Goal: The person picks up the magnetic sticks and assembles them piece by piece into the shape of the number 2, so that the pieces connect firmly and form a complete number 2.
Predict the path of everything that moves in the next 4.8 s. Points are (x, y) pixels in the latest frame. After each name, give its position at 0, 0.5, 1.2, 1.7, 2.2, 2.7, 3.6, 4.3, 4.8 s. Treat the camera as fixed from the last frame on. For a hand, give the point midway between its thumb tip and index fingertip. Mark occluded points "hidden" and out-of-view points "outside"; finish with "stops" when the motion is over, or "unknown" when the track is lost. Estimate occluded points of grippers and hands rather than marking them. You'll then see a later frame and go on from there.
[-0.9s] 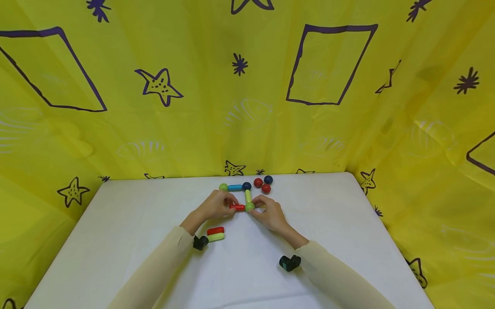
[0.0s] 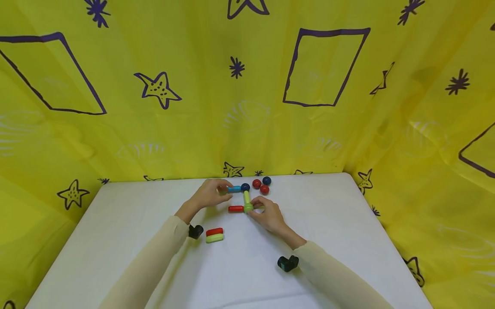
red magnetic ball: (257, 184) (257, 184) (257, 184) (257, 183) (256, 183) (256, 181) (235, 184) (217, 202) (218, 206)
left hand: (236, 193) (239, 187) (258, 182) (261, 184) (261, 184) (261, 183) (239, 186) (221, 204) (222, 208)

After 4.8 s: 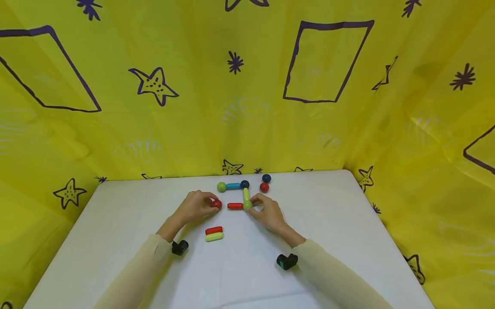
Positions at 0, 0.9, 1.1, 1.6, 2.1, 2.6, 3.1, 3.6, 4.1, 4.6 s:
right hand: (252, 207) (251, 205) (251, 205) (251, 203) (252, 199) (247, 201) (229, 217) (216, 228) (212, 232) (215, 232)

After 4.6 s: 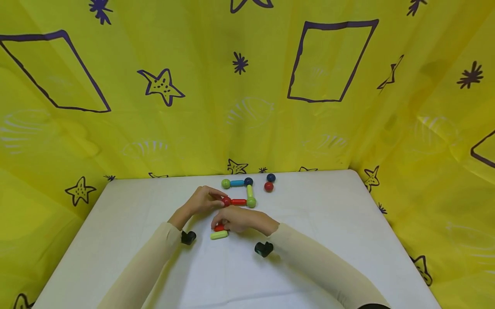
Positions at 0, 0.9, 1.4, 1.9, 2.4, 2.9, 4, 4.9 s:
red magnetic stick: (220, 227) (236, 221) (245, 217) (242, 218) (232, 215) (229, 214) stops
right hand: (220, 230) (236, 223) (246, 218) (243, 217) (234, 213) (231, 211) (229, 212) (257, 202)

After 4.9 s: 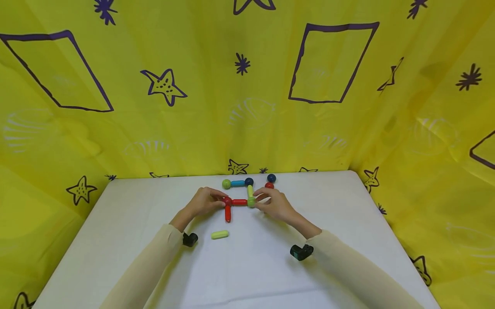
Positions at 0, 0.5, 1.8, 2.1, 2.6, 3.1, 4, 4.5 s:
red magnetic ball: (269, 185) hidden (269, 184) (269, 185) (269, 186) (269, 189) (263, 197) (251, 207)
right hand: (257, 202) (266, 196) (271, 184) (272, 185) (272, 186) (271, 190) (266, 200) (254, 209)

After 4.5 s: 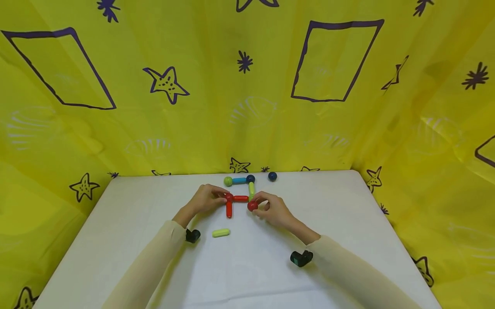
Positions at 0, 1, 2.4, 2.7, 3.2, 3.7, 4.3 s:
red magnetic ball: (253, 206) (233, 220) (228, 221) stops
right hand: (255, 208) (235, 222) (232, 223) (233, 219) (225, 230) (221, 238) (223, 242)

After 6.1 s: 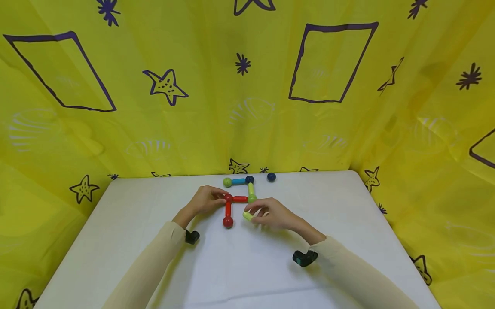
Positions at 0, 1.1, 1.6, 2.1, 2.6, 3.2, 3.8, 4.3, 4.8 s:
yellow-green magnetic stick: (251, 217) (255, 212) (246, 212) (242, 221) stops
right hand: (251, 217) (256, 212) (248, 213) (242, 221) (241, 224) (242, 225) (243, 222) (259, 203) (272, 194)

